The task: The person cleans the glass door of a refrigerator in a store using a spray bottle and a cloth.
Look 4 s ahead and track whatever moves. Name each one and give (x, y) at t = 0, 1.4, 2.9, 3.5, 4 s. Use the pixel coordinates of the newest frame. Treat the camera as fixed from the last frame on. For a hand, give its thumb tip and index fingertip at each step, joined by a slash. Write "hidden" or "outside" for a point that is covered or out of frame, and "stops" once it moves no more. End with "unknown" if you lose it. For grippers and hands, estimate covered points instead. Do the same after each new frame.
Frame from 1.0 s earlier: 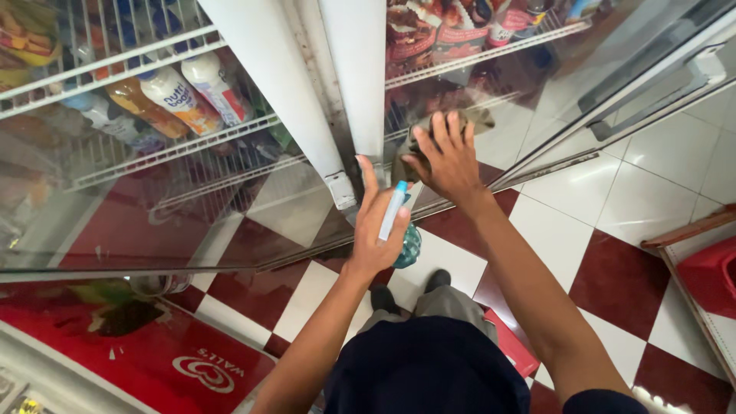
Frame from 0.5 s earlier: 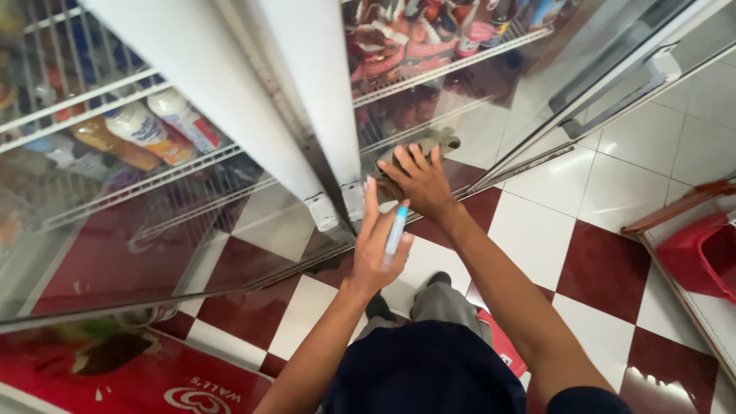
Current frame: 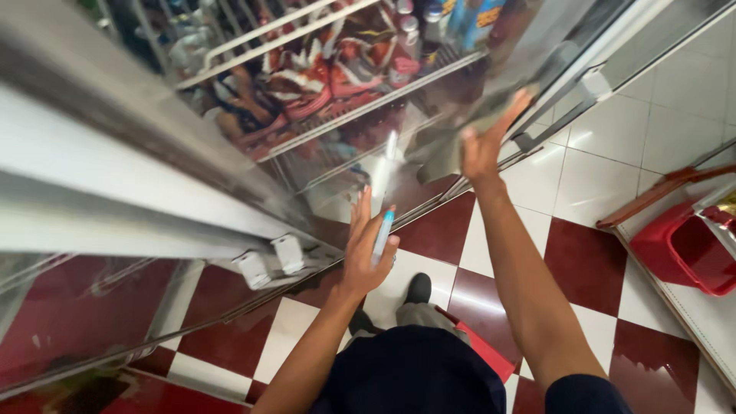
teal spray bottle with white and blue nozzle: (383, 240) (410, 238) (367, 266) (324, 281) (316, 298)
olive-grey cleaning cloth: (471, 140) (446, 153) (444, 183) (399, 181) (357, 206)
left hand: (395, 235)/(390, 207) (419, 233)/(409, 211) (368, 247)/(362, 237) (323, 267)/(313, 251) (314, 284)/(305, 267)
right hand: (459, 133)/(514, 100) (466, 155)/(495, 128) (454, 177)/(482, 152) (384, 199)/(379, 188) (330, 223)/(331, 197)

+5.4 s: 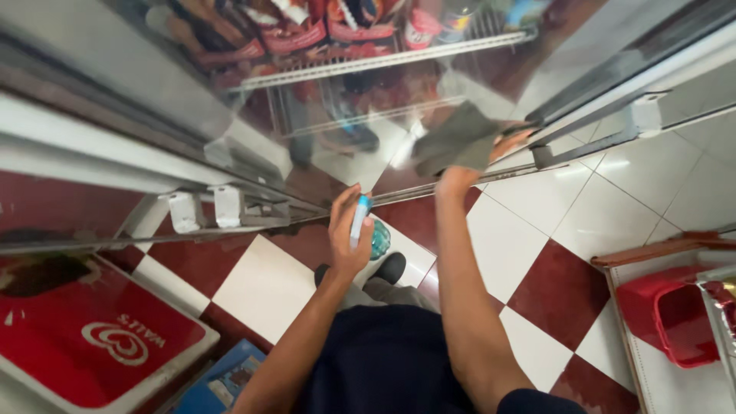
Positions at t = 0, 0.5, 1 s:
teal spray bottle with white and blue nozzle: (367, 230) (393, 230) (407, 237)
olive-grey cleaning cloth: (462, 140) (504, 141) (461, 167)
left hand: (366, 216)/(366, 196) (392, 215)/(392, 192) (411, 223)/(406, 201)
right hand: (501, 125)/(538, 128) (423, 164)/(443, 148) (441, 171)/(501, 152)

